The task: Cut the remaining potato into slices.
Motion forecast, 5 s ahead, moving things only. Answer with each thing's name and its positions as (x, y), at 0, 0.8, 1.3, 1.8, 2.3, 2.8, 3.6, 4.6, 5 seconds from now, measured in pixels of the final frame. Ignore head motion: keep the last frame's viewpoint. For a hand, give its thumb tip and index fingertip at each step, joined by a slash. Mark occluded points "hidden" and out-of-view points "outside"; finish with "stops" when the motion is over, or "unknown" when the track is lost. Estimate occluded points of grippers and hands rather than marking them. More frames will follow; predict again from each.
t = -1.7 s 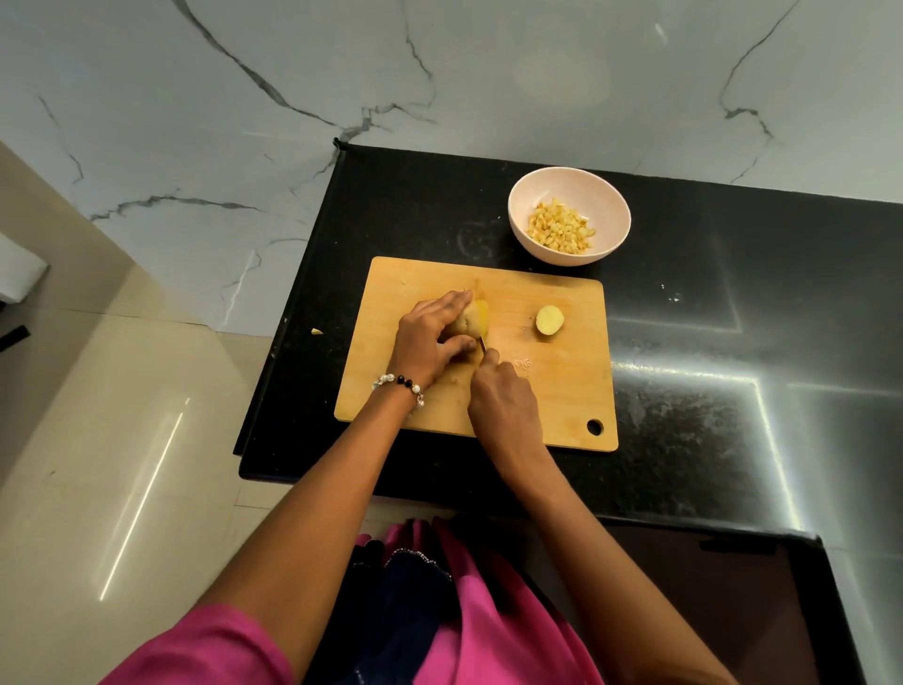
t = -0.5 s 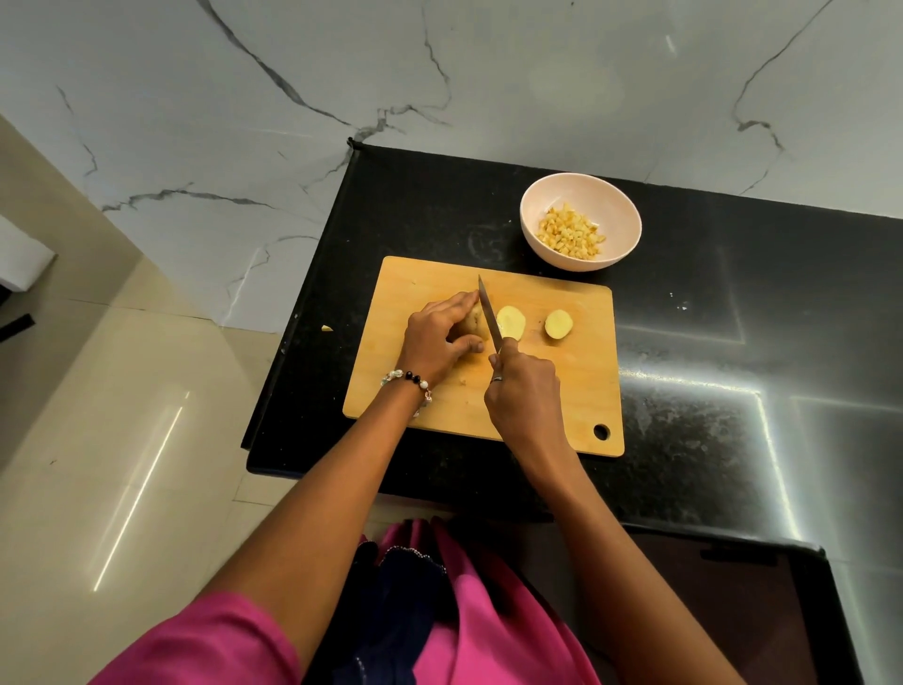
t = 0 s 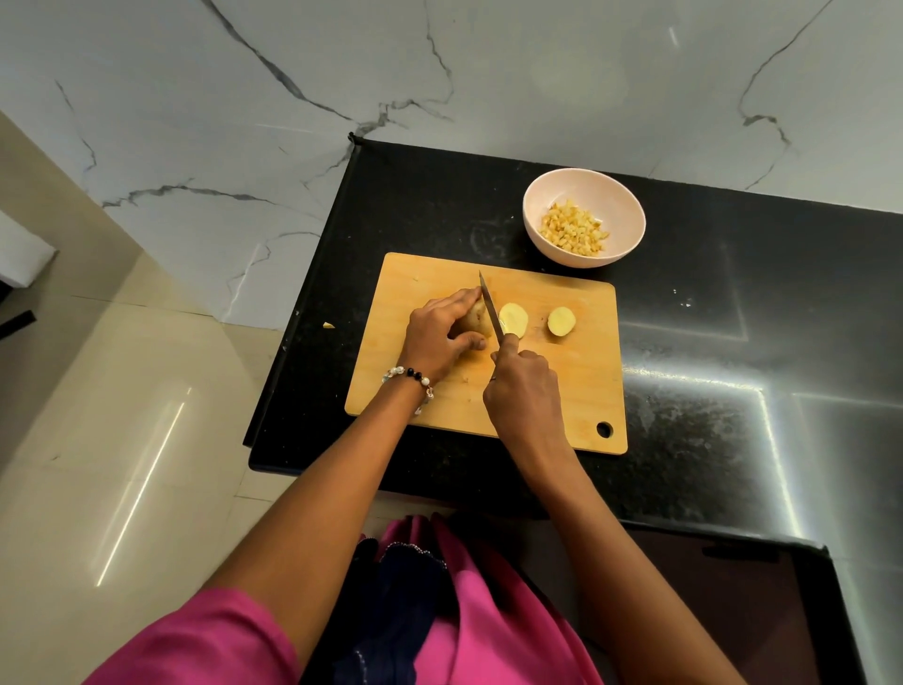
small kitchen knife: (492, 316) (492, 348) (507, 337) (492, 316) (489, 343) (493, 352) (491, 321) (487, 347) (495, 344)
right hand: (508, 360)/(510, 329) (505, 376)/(501, 357) (514, 360)/(505, 377) (507, 360)/(506, 332) (506, 370)/(500, 356) (511, 390)/(511, 358) (502, 357)/(501, 341) (505, 378)/(501, 352) (507, 382)/(505, 366)

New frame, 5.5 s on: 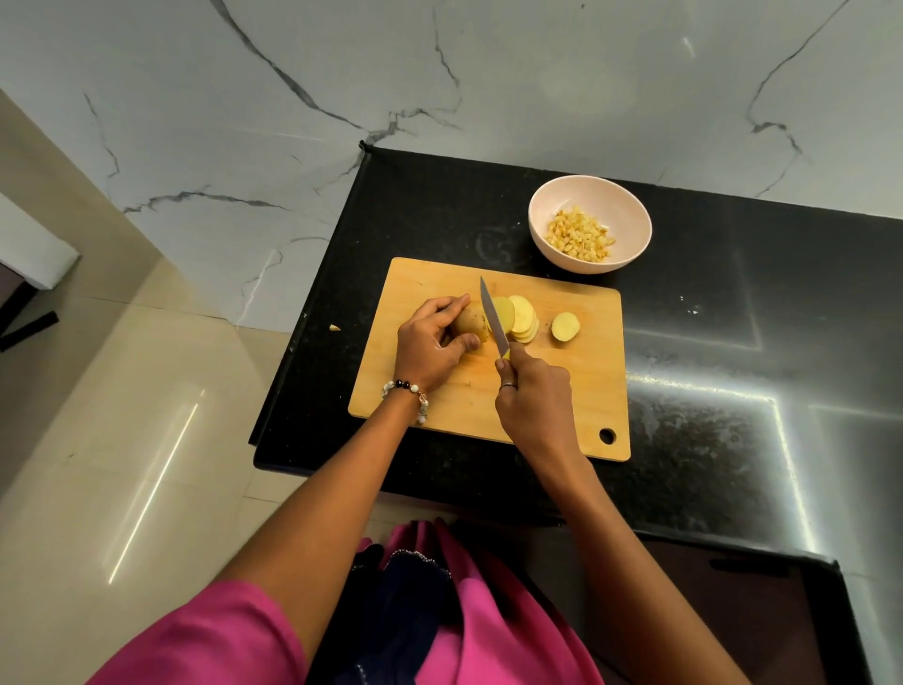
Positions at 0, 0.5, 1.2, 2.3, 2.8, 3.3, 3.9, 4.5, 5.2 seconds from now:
small kitchen knife: (495, 323) (489, 322) (474, 310) (495, 321) (487, 322) (477, 314) (480, 357) (502, 323) (481, 320)
right hand: (505, 359)/(503, 349) (502, 367)/(500, 346) (483, 345)/(474, 333) (506, 354)/(503, 346) (502, 365)/(499, 344) (489, 344)/(481, 341) (493, 392)/(493, 367) (511, 360)/(508, 347) (497, 370)/(496, 336)

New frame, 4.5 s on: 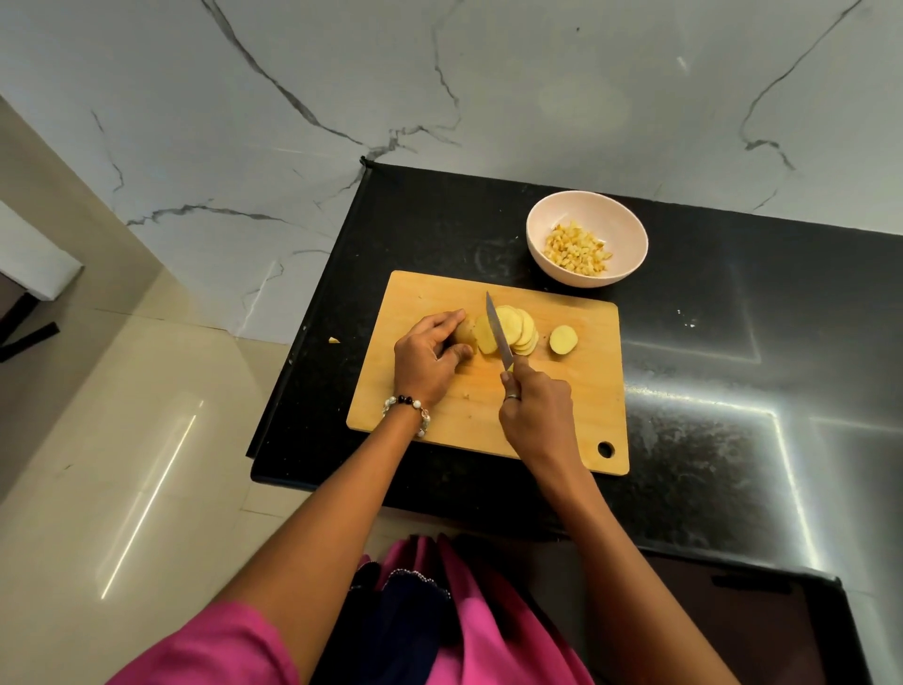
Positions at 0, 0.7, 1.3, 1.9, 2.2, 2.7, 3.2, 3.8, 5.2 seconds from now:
small kitchen knife: (499, 336) (479, 333) (468, 323) (479, 371) (492, 346) (476, 335) (464, 321) (470, 370) (472, 348)
right hand: (509, 373)/(506, 360) (495, 383)/(494, 349) (476, 360)/(466, 353) (493, 412)/(496, 376) (503, 370)/(493, 372) (489, 378)/(488, 349) (468, 348)/(458, 342) (483, 411)/(485, 381) (481, 377)/(477, 370)

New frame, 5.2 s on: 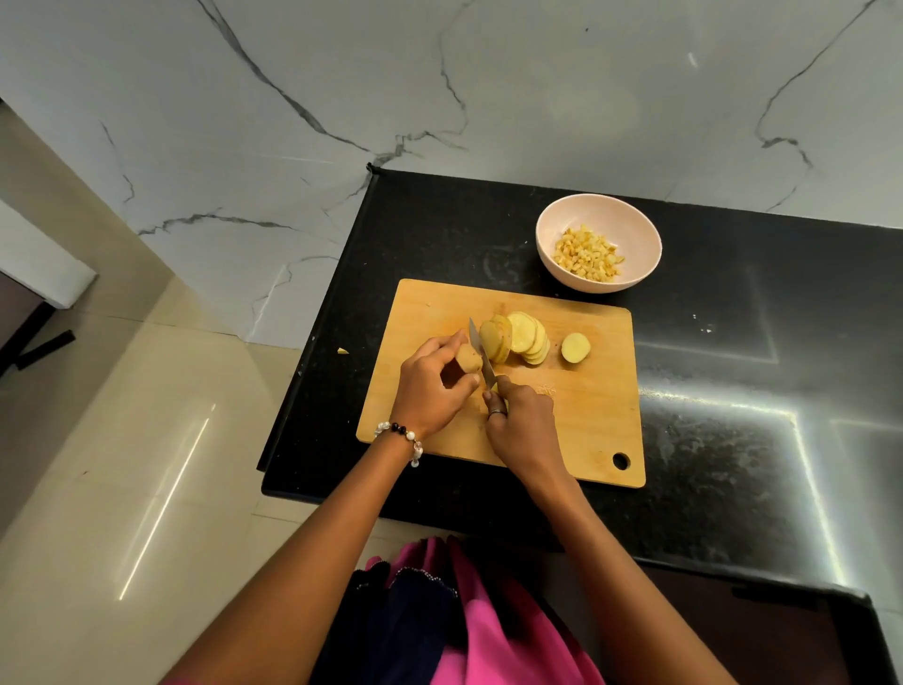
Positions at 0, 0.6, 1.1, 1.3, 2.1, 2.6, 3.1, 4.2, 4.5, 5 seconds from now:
small kitchen knife: (483, 359) (468, 343) (469, 343) (466, 339) (456, 325) (465, 365) (475, 350) (456, 331) (453, 328) (460, 355)
potato chunk: (467, 359) (440, 335) (442, 336) (449, 336) stops
left hand: (474, 373)/(462, 330) (458, 346)/(442, 309) (453, 339)/(444, 309) (456, 347)/(445, 310) stops
right hand: (492, 388)/(488, 381) (474, 372)/(475, 360) (474, 373)/(476, 353) (471, 374)/(476, 348) (475, 362)/(467, 345) (482, 399)/(477, 374) (484, 397)/(482, 379) (473, 369)/(465, 352) (460, 363)/(452, 354) (473, 403)/(469, 396)

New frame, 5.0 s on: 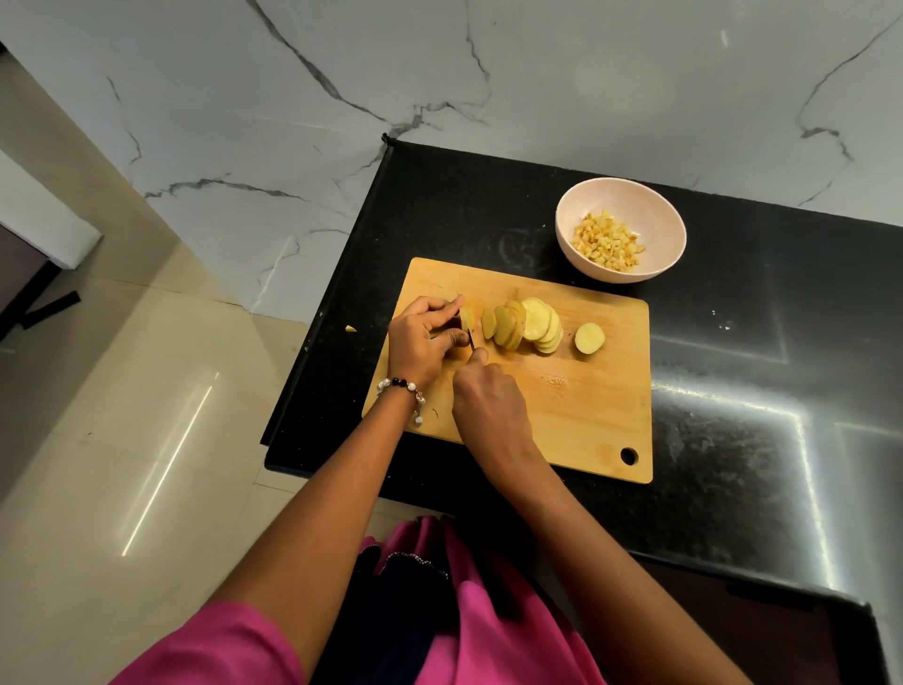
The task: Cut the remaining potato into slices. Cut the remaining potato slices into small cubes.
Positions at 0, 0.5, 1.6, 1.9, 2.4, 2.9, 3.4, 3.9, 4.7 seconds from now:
small kitchen knife: (471, 340) (478, 354) (488, 355) (497, 336) (548, 331) (534, 344) (520, 362) (515, 356) (513, 367)
potato chunk: (463, 321) (461, 319) (450, 350) (461, 349) (483, 349) (504, 357) stops
pile of round potato slices: (523, 325) (523, 325) (523, 325) (533, 324) (579, 328) stops
left hand: (460, 333)/(456, 299) (464, 329)/(456, 295) (464, 356)/(432, 307) (477, 360)/(440, 302) (498, 360)/(468, 300) (518, 374)/(501, 310) (515, 372)/(504, 317) (514, 373)/(502, 324) (507, 372)/(496, 318)
right hand: (482, 390)/(479, 383) (496, 392)/(498, 355) (510, 413)/(514, 389) (507, 396)/(512, 380) (563, 373)/(567, 358) (543, 389)/(553, 367) (526, 408)/(533, 387) (522, 434)/(524, 406) (527, 419)/(532, 389)

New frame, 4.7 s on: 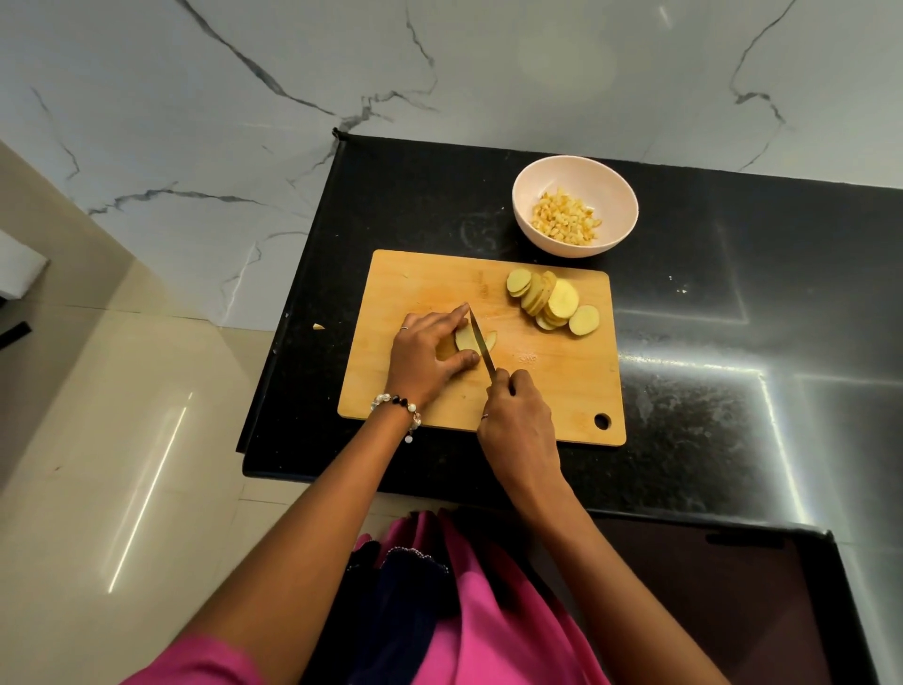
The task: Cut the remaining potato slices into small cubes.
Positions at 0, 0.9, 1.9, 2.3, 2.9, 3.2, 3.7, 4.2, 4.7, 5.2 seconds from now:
small kitchen knife: (483, 347) (478, 350) (471, 352) (469, 351) (515, 342) (521, 346) (508, 335) (482, 334) (474, 327) (491, 330)
left hand: (478, 353)/(462, 301) (471, 353)/(454, 300) (464, 348)/(443, 295) (464, 345)/(445, 297) (506, 343)/(451, 320) (486, 340)/(455, 301) (466, 338)/(466, 279) (477, 334)/(461, 301) stops
right hand: (501, 396)/(503, 367) (495, 395)/(500, 362) (494, 398)/(492, 369) (493, 403)/(486, 382) (528, 383)/(526, 372) (533, 384)/(534, 384) (516, 372)/(521, 348) (491, 375)/(500, 354) (489, 422)/(496, 377) (501, 382)/(511, 348)

